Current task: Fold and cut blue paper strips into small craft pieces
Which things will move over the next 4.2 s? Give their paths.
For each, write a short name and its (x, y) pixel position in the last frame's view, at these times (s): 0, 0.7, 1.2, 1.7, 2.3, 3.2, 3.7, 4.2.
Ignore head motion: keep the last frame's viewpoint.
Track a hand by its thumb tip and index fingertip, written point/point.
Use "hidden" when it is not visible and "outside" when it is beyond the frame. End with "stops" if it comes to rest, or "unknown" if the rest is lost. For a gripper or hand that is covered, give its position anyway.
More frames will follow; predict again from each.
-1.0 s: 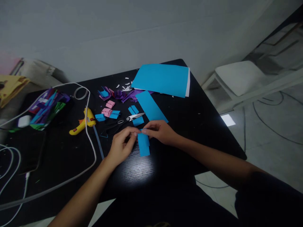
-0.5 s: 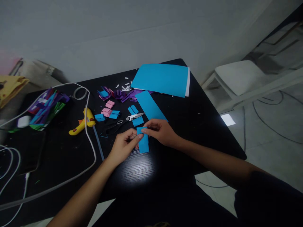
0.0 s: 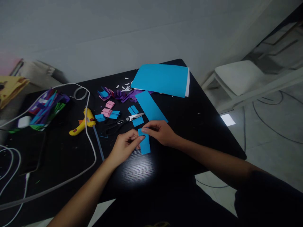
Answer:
small folded blue paper strip: (144, 141) (146, 142) (145, 142) (144, 142) (144, 142) (143, 139) (140, 134) (140, 136)
left hand: (144, 138)/(140, 143) (145, 139)/(141, 142) (144, 137)/(139, 142) (139, 133)/(138, 135) (138, 133)/(139, 135) (142, 135)/(137, 141) (138, 132)/(139, 133) (139, 132)/(141, 133)

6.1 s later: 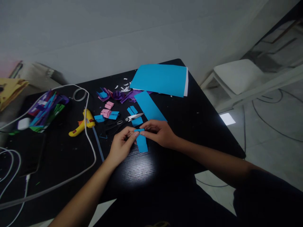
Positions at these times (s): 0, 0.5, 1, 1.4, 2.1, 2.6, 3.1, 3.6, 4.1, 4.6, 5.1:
left hand: (139, 132)/(138, 135) (139, 132)/(138, 135) (138, 133)/(138, 135) (138, 133)/(138, 135) (139, 133)/(138, 134) (136, 130)/(138, 133) (134, 132)/(140, 134) (135, 130)/(137, 135) (138, 133)/(137, 138) (136, 131)/(136, 136) (137, 131)/(135, 129)
right hand: (140, 134)/(140, 129) (140, 133)/(142, 133) (140, 134)/(141, 134) (140, 134)/(141, 134) (138, 137)/(141, 135) (139, 134)/(141, 136) (140, 137)/(141, 136) (141, 134)/(140, 124) (140, 131)/(144, 128) (141, 130)/(142, 129) (141, 130)/(141, 128)

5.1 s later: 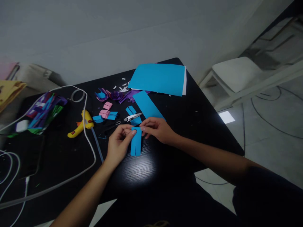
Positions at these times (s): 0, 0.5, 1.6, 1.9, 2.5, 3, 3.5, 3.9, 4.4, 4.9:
small folded blue paper strip: (136, 141) (145, 141) (140, 130) (140, 131) (142, 138) (140, 143) (135, 146) (137, 147) (135, 144) (135, 136)
left hand: (136, 131)/(134, 128) (138, 133)/(137, 137) (138, 133)/(132, 128) (139, 135)/(134, 125) (136, 133)/(137, 126) (138, 133)/(139, 126) (138, 134)/(138, 128) (139, 136)/(137, 128) (138, 134)/(136, 135) (139, 136)/(142, 130)
right hand: (139, 129)/(140, 128) (141, 128)/(142, 126) (140, 133)/(138, 127) (142, 130)/(139, 128) (139, 136)/(140, 131) (140, 134)/(140, 128) (139, 134)/(140, 133) (139, 135)/(141, 133) (141, 134)/(144, 132) (141, 128)/(143, 126)

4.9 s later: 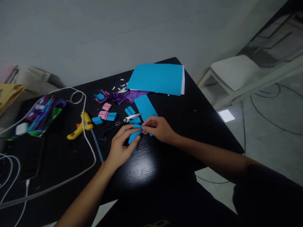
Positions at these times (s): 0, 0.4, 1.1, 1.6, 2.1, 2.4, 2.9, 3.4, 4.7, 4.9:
small folded blue paper strip: (134, 137) (135, 137) (136, 138) (135, 139) (135, 141) (135, 142) (134, 144) (136, 143) (133, 140) (133, 140)
left hand: (138, 136)/(141, 130) (138, 137)/(141, 130) (138, 137)/(144, 129) (138, 135)/(140, 129) (139, 135)/(139, 133) (139, 135)/(138, 134) (138, 135)/(135, 135) (137, 133)/(134, 135) (133, 130)/(135, 130) (133, 130)/(135, 128)
right hand: (141, 129)/(143, 127) (142, 129)/(145, 127) (141, 128)/(143, 126) (142, 131)/(142, 126) (141, 132)/(141, 128) (141, 133)/(140, 129) (142, 136)/(136, 131) (143, 136)/(139, 135) (142, 136)/(136, 134) (142, 137)/(136, 134)

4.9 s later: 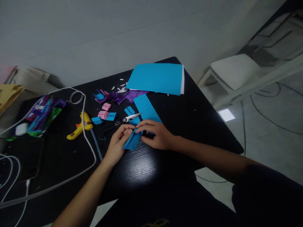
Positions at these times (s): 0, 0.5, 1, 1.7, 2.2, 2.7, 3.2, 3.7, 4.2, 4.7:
small folded blue paper strip: (133, 140) (137, 145) (139, 147) (139, 148) (138, 149) (140, 147) (139, 145) (142, 150) stops
left hand: (132, 130)/(134, 128) (135, 133)/(135, 127) (136, 133)/(136, 129) (137, 133)/(135, 132) (136, 133)/(136, 133) (135, 136)/(137, 133) (137, 143)/(141, 135) (137, 140)/(137, 134) (137, 135)/(135, 134) (137, 135)/(136, 134)

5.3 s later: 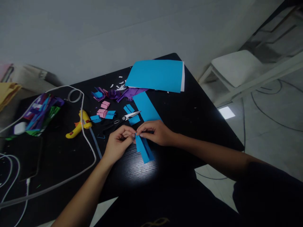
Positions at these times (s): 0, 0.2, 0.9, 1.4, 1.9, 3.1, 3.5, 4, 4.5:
left hand: (136, 134)/(135, 134) (136, 135)/(136, 134) (136, 143)/(141, 135) (137, 141)/(137, 136) stops

